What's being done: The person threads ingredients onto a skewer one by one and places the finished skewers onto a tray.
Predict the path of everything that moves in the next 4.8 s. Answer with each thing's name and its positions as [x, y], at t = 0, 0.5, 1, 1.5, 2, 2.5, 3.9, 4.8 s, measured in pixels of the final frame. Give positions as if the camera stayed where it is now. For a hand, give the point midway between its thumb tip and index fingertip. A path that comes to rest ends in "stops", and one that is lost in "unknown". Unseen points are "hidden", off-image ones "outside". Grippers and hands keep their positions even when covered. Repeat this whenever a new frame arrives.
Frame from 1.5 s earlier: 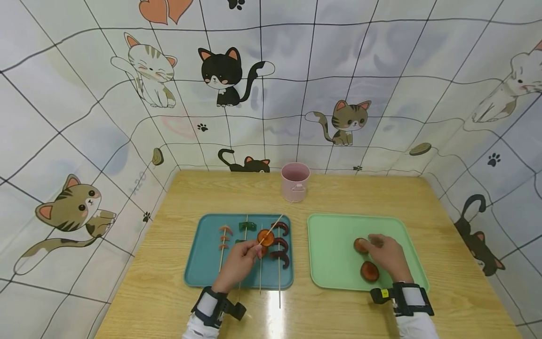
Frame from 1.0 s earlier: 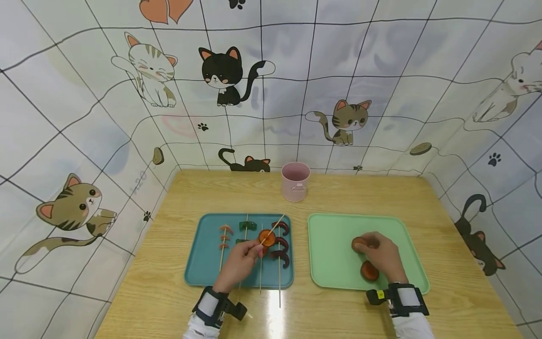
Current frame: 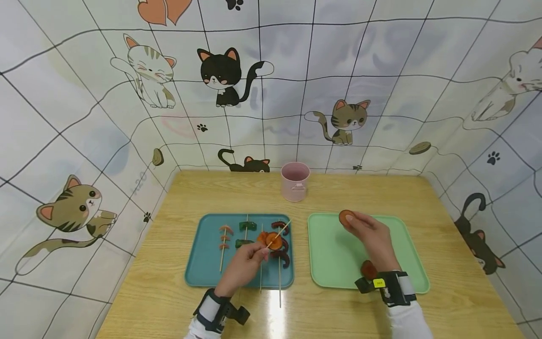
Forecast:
wooden skewer with mushroom cap: [274, 241] [286, 251] [287, 253] [287, 253] [288, 251] [284, 252] [270, 245] [270, 246]
brown-orange mushroom cap: [346, 218] [333, 215] [326, 215] [325, 216] [320, 220] [311, 231] [285, 227] [285, 229]
left hand: [271, 255] [283, 265] [283, 267] [284, 267] [284, 264] [284, 264] [267, 257] [266, 259]
right hand: [353, 216] [339, 211] [332, 211] [331, 213] [325, 217] [315, 231] [358, 237] [363, 265]

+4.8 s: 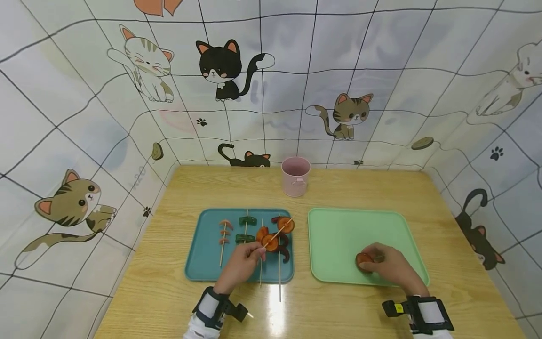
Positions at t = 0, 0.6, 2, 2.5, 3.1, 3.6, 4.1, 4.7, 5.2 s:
wooden skewer with mushroom cap: [271, 242] [273, 244] [289, 254] [289, 253] [273, 247] [233, 245] [206, 249] [200, 252] [203, 255]
brown-orange mushroom cap: [286, 225] [289, 227] [309, 237] [307, 237] [288, 228] [243, 223] [214, 228] [205, 232] [207, 234]
brown-orange mushroom cap: [365, 262] [354, 238] [330, 220] [321, 224] [300, 216] [251, 210] [219, 215] [211, 219] [212, 222]
left hand: [268, 255] [270, 257] [287, 267] [287, 266] [271, 260] [233, 258] [208, 261] [202, 264] [205, 272]
right hand: [364, 260] [355, 233] [334, 216] [325, 222] [314, 222] [299, 235] [294, 237] stops

